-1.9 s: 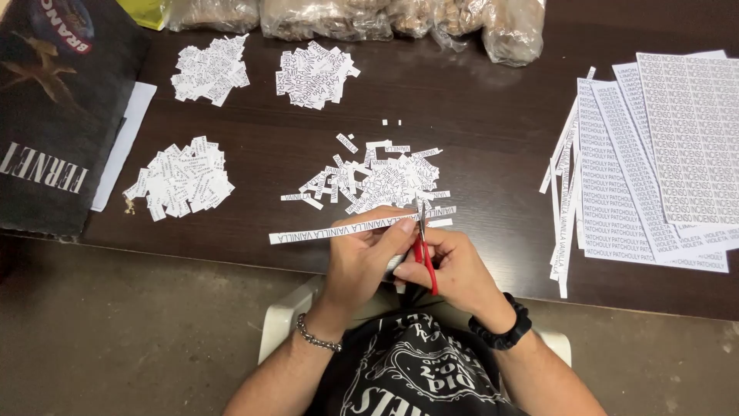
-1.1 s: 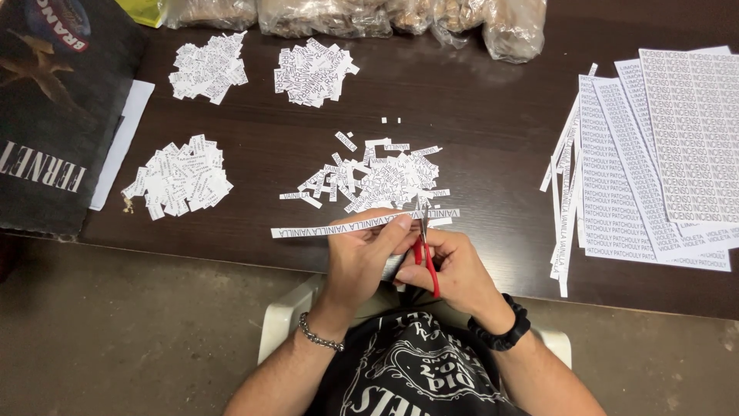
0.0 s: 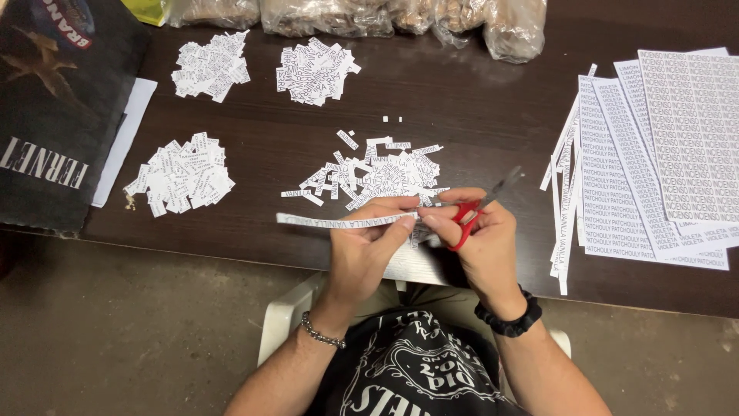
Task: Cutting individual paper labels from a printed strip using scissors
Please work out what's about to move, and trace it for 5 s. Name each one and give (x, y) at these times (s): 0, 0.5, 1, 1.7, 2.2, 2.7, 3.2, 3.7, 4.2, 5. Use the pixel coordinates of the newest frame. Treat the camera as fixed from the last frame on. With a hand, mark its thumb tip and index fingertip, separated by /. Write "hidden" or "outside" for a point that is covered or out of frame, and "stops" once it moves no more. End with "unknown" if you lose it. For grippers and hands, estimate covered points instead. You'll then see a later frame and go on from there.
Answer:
red-handled scissors: (476, 210) (475, 213) (472, 217) (412, 245) (473, 216) (486, 214) (415, 246) (418, 241) (471, 220) (420, 248)
printed paper strip: (350, 222) (350, 226) (340, 211) (370, 217) (360, 226) (359, 215) (384, 215) (371, 219) (384, 225) (415, 217)
left hand: (411, 221)/(414, 222) (419, 226)/(419, 226) (383, 212)/(388, 220) (397, 219)/(402, 222) (412, 224)/(414, 226) (385, 215)/(386, 221) (396, 217)/(402, 222) (400, 216)/(408, 221) (421, 229)/(419, 229) (407, 214)/(408, 224)
right hand: (427, 220)/(441, 199) (421, 225)/(437, 201) (426, 240)/(433, 215) (383, 273)/(389, 262) (423, 221)/(434, 199) (440, 216)/(449, 198) (384, 277)/(387, 259) (384, 261)/(387, 258) (423, 227)/(436, 205) (386, 279)/(391, 266)

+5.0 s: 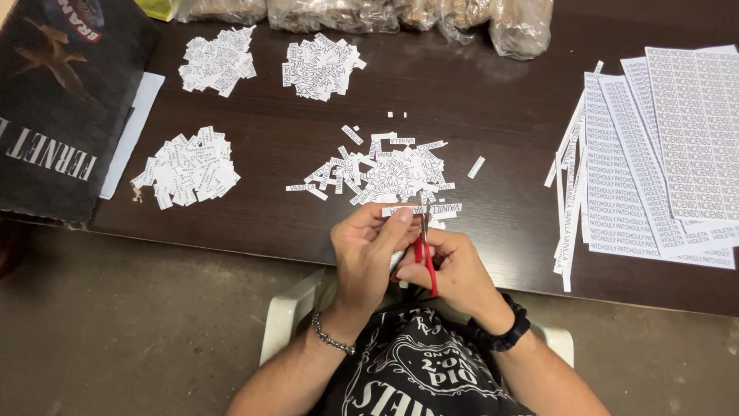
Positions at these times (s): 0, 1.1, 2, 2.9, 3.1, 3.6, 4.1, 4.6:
red-handled scissors: (425, 243) (476, 238) (488, 242) (636, 296) (645, 308) (650, 311) (593, 281) (518, 236)
printed paper strip: (420, 210) (414, 196) (487, 221) hidden hidden hidden hidden hidden
printed paper strip: hidden hidden hidden hidden hidden (536, 242) (504, 233) (392, 225)
left hand: (413, 207)/(413, 217) (409, 195)/(409, 192) (488, 210)/(490, 210) (449, 166)/(439, 140) (524, 224)/(532, 177) (527, 316)/(543, 234) (466, 208)/(475, 226) (437, 241)/(430, 228)
right hand: (390, 273)/(396, 260) (443, 268)/(441, 247) (454, 266)/(460, 251) (631, 298)/(578, 288) (638, 322)/(584, 297) (642, 326)/(589, 298) (546, 281)/(548, 256) (464, 242)/(480, 219)

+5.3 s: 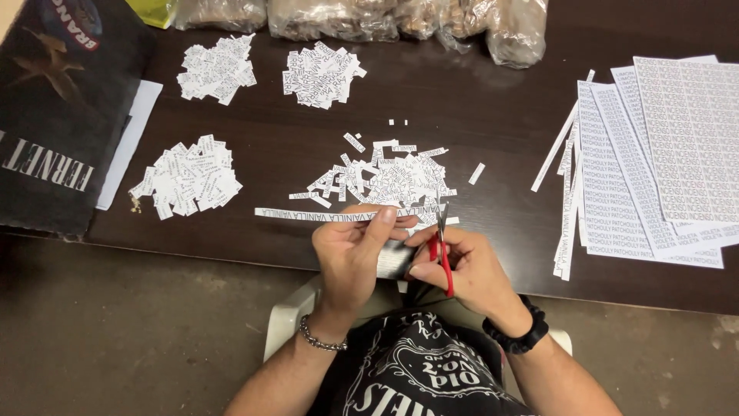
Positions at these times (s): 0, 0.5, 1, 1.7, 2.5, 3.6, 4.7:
red-handled scissors: (441, 245) (443, 240) (421, 252) (419, 240) (478, 218) (435, 249) (422, 249)
printed paper strip: (344, 216) (353, 216) (365, 213) (353, 214) (343, 203) (365, 225) (400, 218)
left hand: (394, 211)/(399, 217) (394, 211)/(399, 217) (405, 210)/(411, 219) (408, 203)/(416, 217) (375, 201)/(383, 219) (405, 223)/(409, 239) (405, 213)/(406, 221)
right hand: (410, 272)/(410, 240) (409, 264)/(410, 246) (393, 289)/(392, 260) (386, 266)/(389, 262) (444, 217)/(449, 207) (400, 259)/(402, 249) (396, 285)/(394, 255)

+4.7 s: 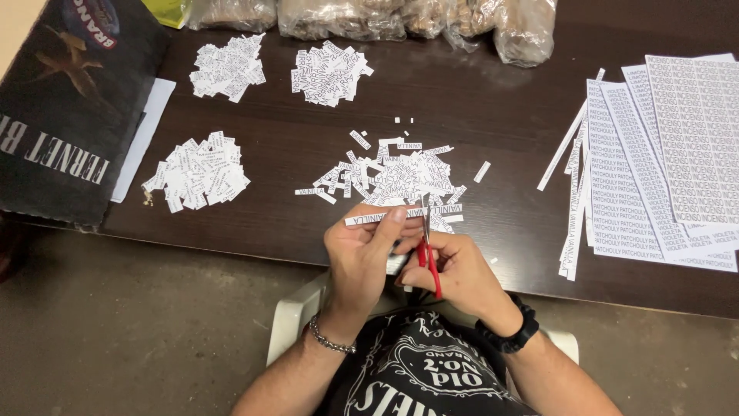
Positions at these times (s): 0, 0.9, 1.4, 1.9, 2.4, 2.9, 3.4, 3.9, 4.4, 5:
red-handled scissors: (426, 246) (488, 211) (423, 247) (423, 245) (428, 239) (463, 231) (459, 244) (455, 244) (462, 236) (637, 265)
printed paper strip: (404, 214) (406, 224) (409, 209) (400, 216) (397, 217) (393, 208) (409, 188) (447, 207) (458, 204) hidden
left hand: (409, 209)/(410, 217) (411, 217)/(414, 226) (403, 208)/(408, 215) (412, 211)/(416, 223) (401, 211)/(407, 222) (397, 206)/(392, 213) (409, 193)/(408, 194) (439, 215)/(448, 220) (452, 216)/(465, 220) (455, 168)/(445, 142)
right hand: (400, 281)/(398, 252) (437, 218)/(447, 202) (395, 281)/(392, 252) (392, 271)/(398, 263) (397, 263)/(397, 254) (431, 255)/(429, 244) (432, 275)/(429, 242) (435, 281)/(432, 262) (439, 270)/(437, 258) (627, 287)/(576, 264)

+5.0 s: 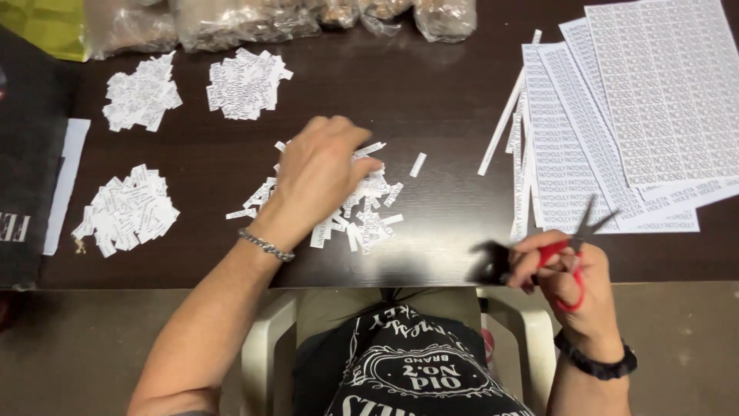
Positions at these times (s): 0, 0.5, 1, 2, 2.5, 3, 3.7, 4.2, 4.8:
red-handled scissors: (572, 248) (603, 283) (477, 279) (492, 210) (378, 264) (382, 262) (356, 269) (359, 264) (361, 263)
printed paper strip: (509, 105) (475, 174) (463, 222) (243, 245) (284, 243) (293, 241) (305, 240) stops
left hand: (382, 167)/(367, 140) (468, 312)/(466, 226) (433, 277)/(438, 271) (295, 220)/(314, 237) (306, 234)/(324, 239) (315, 234)/(329, 238) (336, 241)/(344, 247) (335, 240)/(346, 245) (330, 234)/(346, 244)
right hand: (558, 277)/(517, 251) (588, 303)/(544, 273) (451, 281)/(449, 260) (427, 214)/(447, 203) (345, 308)/(352, 270) (348, 299)/(354, 269) (325, 309)/(338, 290) (328, 302)/(343, 289) (332, 301)/(344, 285)

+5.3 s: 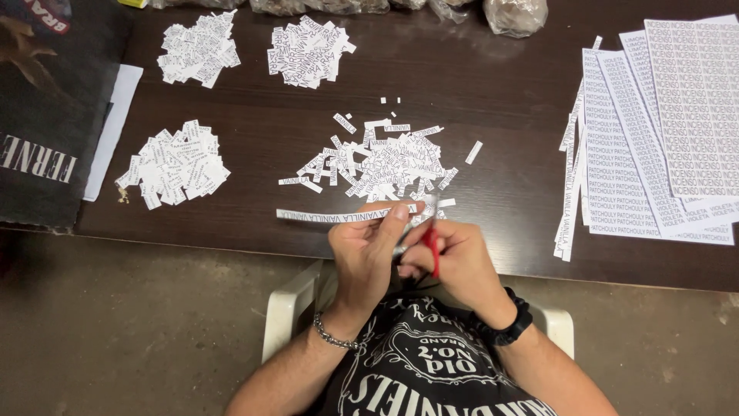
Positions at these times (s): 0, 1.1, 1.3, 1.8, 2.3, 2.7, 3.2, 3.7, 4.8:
red-handled scissors: (432, 235) (426, 240) (426, 241) (478, 208) (476, 218) (434, 245) (433, 240) (467, 225) (424, 240)
printed paper strip: (351, 216) (384, 212) (385, 212) (375, 218) (384, 194) (416, 205) (418, 209) (398, 212) (421, 203)
left hand: (402, 206)/(414, 216) (412, 209)/(416, 217) (414, 209)/(417, 217) (423, 215)/(424, 215) (382, 198)/(387, 207) (405, 208)/(411, 210) (410, 209)/(415, 212) (408, 214)/(412, 218) (409, 206)/(412, 212)
right hand: (395, 256)/(400, 245) (393, 269)/(399, 258) (394, 268)/(398, 255) (429, 216)/(442, 199) (428, 227)/(439, 214) (400, 278)/(400, 248) (400, 270)/(400, 249) (421, 236)/(424, 221) (396, 268)/(402, 257)

